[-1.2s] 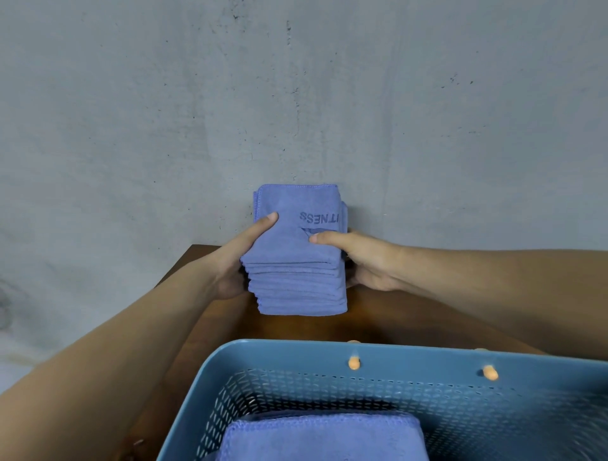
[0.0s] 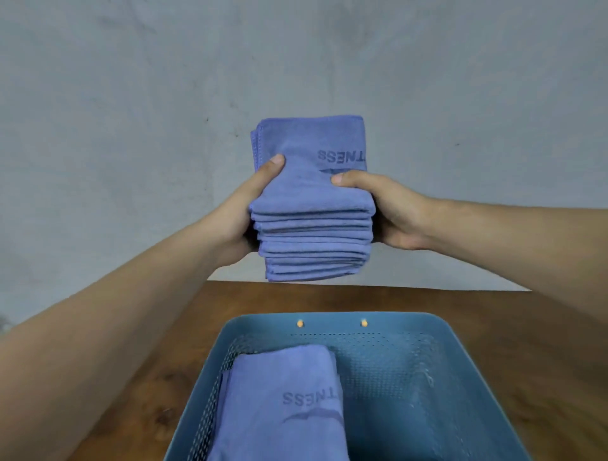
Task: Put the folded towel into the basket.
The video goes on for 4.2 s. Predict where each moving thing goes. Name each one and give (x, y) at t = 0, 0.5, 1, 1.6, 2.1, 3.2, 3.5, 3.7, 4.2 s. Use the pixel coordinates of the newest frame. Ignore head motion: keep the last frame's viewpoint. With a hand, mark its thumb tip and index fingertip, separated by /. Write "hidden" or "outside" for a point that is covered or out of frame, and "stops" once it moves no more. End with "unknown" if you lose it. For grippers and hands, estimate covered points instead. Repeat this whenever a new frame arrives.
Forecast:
stack of folded purple towels: (312, 200) (442, 315) (414, 390) (420, 410) (399, 432) (410, 440) (408, 426) (408, 426) (420, 388)
blue basket with orange handles: (351, 399) (351, 399) (351, 399) (351, 399) (351, 399) (351, 399) (351, 399) (331, 414) (334, 391)
left hand: (287, 158)/(309, 188) (382, 231)/(408, 295) (341, 324)/(354, 353) (339, 333)/(358, 408) (335, 384)/(338, 382) outside/(317, 353) (278, 379)/(274, 326) (242, 362)/(232, 328) (204, 278)/(258, 329)
right hand: (333, 184)/(326, 191) (475, 266)/(432, 277) (415, 341)/(401, 358) (395, 353)/(358, 294) outside/(352, 387) outside/(333, 345) (407, 369)/(388, 327) (435, 379)/(435, 301) (464, 302)/(413, 332)

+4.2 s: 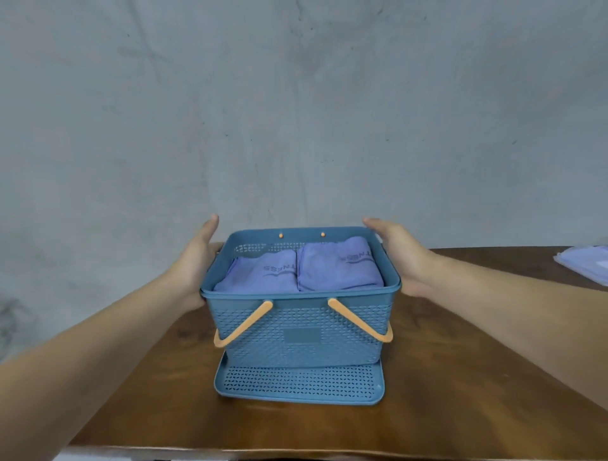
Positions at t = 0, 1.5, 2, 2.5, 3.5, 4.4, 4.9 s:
stack of folded purple towels: (338, 266) (343, 230) (343, 230) (343, 230) hidden hidden hidden
blue basket with orange handles: (301, 302) (319, 255) (319, 255) (319, 255) (319, 262) (232, 258) (214, 255)
blue perforated basket lid: (299, 380) (303, 348) (314, 158) (316, 179) (316, 221) (226, 220) (207, 218)
left hand: (218, 216)/(250, 252) (237, 285)/(239, 313) (234, 113)/(245, 138) (246, 176)/(257, 188) (263, 230)/(264, 225) (208, 317)/(201, 308) (208, 317)/(205, 308)
right hand: (361, 221)/(340, 246) (368, 272)/(372, 306) (390, 112)/(375, 138) (375, 165)/(367, 179) (360, 227)/(366, 219) (258, 224)/(276, 216) (238, 223)/(254, 215)

